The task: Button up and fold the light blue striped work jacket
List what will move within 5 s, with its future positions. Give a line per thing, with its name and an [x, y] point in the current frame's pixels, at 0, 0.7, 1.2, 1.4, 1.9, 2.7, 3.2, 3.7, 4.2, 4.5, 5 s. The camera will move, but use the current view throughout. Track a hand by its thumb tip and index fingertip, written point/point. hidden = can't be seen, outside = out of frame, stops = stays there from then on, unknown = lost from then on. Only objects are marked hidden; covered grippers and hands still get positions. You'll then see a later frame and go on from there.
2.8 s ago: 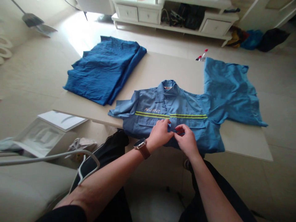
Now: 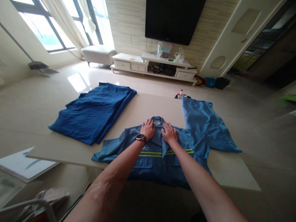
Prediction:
light blue striped work jacket: [156, 153] [155, 149] [154, 148] [155, 150] [155, 152] [152, 152] [150, 151] [149, 153] [151, 153] [148, 154] [153, 154]
left hand: [155, 128]/[154, 120] [153, 124]/[152, 115] [150, 135]/[148, 123] [150, 158]/[148, 143] [152, 171]/[153, 154] [154, 172]/[153, 155] [154, 173]/[154, 155] [113, 145]/[112, 139] [103, 147]/[101, 146] [103, 136]/[103, 135] [132, 156]/[135, 143]
right hand: [163, 129]/[163, 123] [161, 124]/[161, 117] [199, 131]/[199, 134] unknown

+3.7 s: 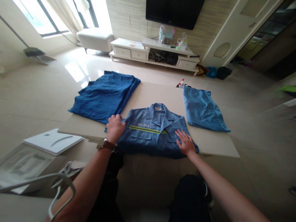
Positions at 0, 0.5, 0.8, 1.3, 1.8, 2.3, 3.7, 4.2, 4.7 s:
light blue striped work jacket: [154, 131] [155, 131] [154, 131] [158, 132] [158, 132] [156, 126] [156, 130] [159, 143] [163, 134]
left hand: [125, 124]/[123, 120] [116, 126]/[114, 126] [119, 115]/[118, 115] [141, 132]/[142, 123] [141, 128]/[140, 120] unknown
right hand: [177, 140]/[175, 132] [178, 140]/[175, 132] [178, 140]/[175, 132] [178, 140]/[175, 132] [178, 140]/[175, 132] [173, 123]/[172, 118] [189, 155]/[190, 151] [215, 165]/[210, 157] [230, 137]/[225, 139]

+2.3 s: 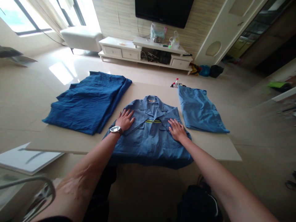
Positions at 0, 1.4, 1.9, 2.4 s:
light blue striped work jacket: [151, 131] [151, 137] [154, 155] [159, 143]
right hand: [170, 127]/[168, 121] [190, 163]/[190, 159] [222, 180]/[214, 168] [236, 145]/[230, 146]

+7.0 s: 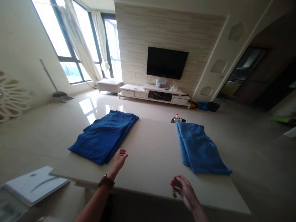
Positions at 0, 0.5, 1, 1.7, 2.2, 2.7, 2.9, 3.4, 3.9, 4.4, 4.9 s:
dark blue work jacket: [105, 136] [106, 137] [110, 161] [144, 175] [140, 173] [147, 169] [147, 172] [151, 172] [155, 173] stops
left hand: [126, 156]/[125, 154] [100, 161]/[101, 161] [141, 170]/[147, 170] [131, 187]/[140, 182] [128, 181]/[134, 179] [142, 171]/[146, 169] [138, 169]/[142, 164] [138, 188]/[142, 165] [126, 178]/[133, 167] [143, 169]/[147, 164] [147, 176]/[152, 168]
right hand: [175, 179]/[175, 180] [160, 188]/[159, 191] [159, 176]/[155, 180] [182, 165]/[185, 164] [167, 175]/[168, 167] [152, 185]/[154, 172] [161, 174]/[158, 173] [174, 168]/[172, 167] [192, 168]/[192, 166] [157, 176]/[159, 166] [153, 177]/[152, 172]

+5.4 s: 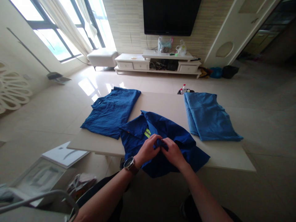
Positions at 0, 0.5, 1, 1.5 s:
dark blue work jacket: [161, 144] [160, 144] [156, 143] [154, 143]
right hand: [162, 145]/[160, 143] [163, 147]/[161, 144] outside unknown

